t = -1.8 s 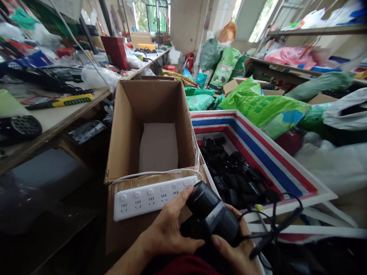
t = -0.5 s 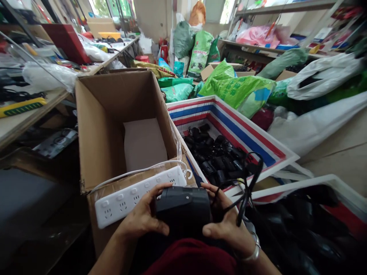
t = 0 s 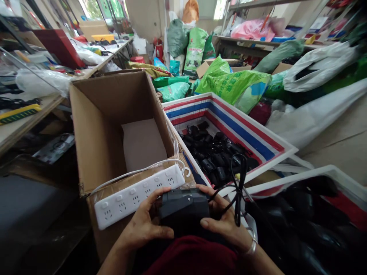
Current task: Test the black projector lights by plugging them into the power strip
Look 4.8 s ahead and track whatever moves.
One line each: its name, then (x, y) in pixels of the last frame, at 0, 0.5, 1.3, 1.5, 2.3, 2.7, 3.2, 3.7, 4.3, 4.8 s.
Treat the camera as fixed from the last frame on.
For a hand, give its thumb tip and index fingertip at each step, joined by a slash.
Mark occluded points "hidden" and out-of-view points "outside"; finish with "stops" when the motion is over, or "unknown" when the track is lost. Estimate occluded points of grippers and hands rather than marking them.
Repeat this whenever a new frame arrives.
black projector light with cord: (183, 209) (183, 206) (182, 211) (184, 214) (216, 210) (227, 201) (232, 198) stops
small mallet with yellow and black tips: (243, 187) (243, 187) (243, 187) (243, 187) (243, 187) (254, 188) (276, 199) (284, 200) (294, 201) (296, 202)
left hand: (173, 236)/(171, 190) (174, 234)/(169, 190) (167, 242)/(169, 193) (160, 249)/(170, 196) (216, 217)/(210, 205) (225, 198)/(221, 197) (227, 194)/(226, 197) (227, 194)/(224, 198) (237, 211)/(222, 196) (232, 218)/(223, 191)
right hand: (202, 221)/(199, 188) (205, 219)/(204, 208) (202, 230)/(201, 190) (206, 230)/(203, 190) (247, 182)/(249, 176) (255, 203)/(252, 205) (285, 227)/(279, 207) unknown

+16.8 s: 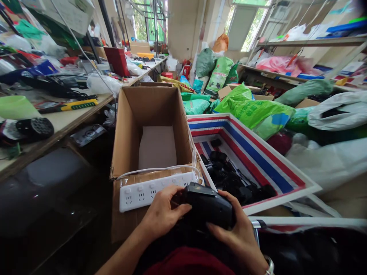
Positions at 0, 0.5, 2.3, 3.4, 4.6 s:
black projector light with cord: (209, 206) (205, 198) (149, 187) (149, 165) (153, 161)
right hand: (208, 223)/(217, 195) (211, 206)/(219, 181) (191, 192)/(183, 188) (187, 190)/(183, 184) (186, 187)/(182, 183)

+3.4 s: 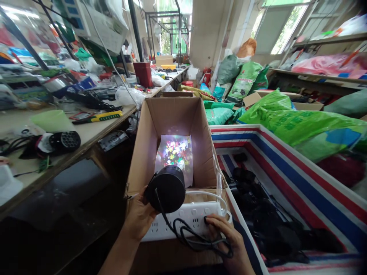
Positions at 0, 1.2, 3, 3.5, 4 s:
black projector light with cord: (166, 189) (171, 185) (236, 249) (210, 236) hidden
left hand: (159, 197)/(156, 189) (163, 195)/(157, 185) outside outside/(256, 255) outside/(195, 231)

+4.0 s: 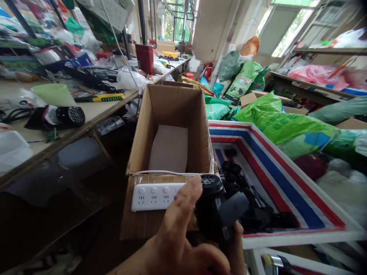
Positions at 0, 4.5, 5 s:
black projector light with cord: hidden (222, 234) (225, 216)
left hand: (219, 247)/(198, 186) (212, 206)/(207, 215) (203, 208)/(205, 201)

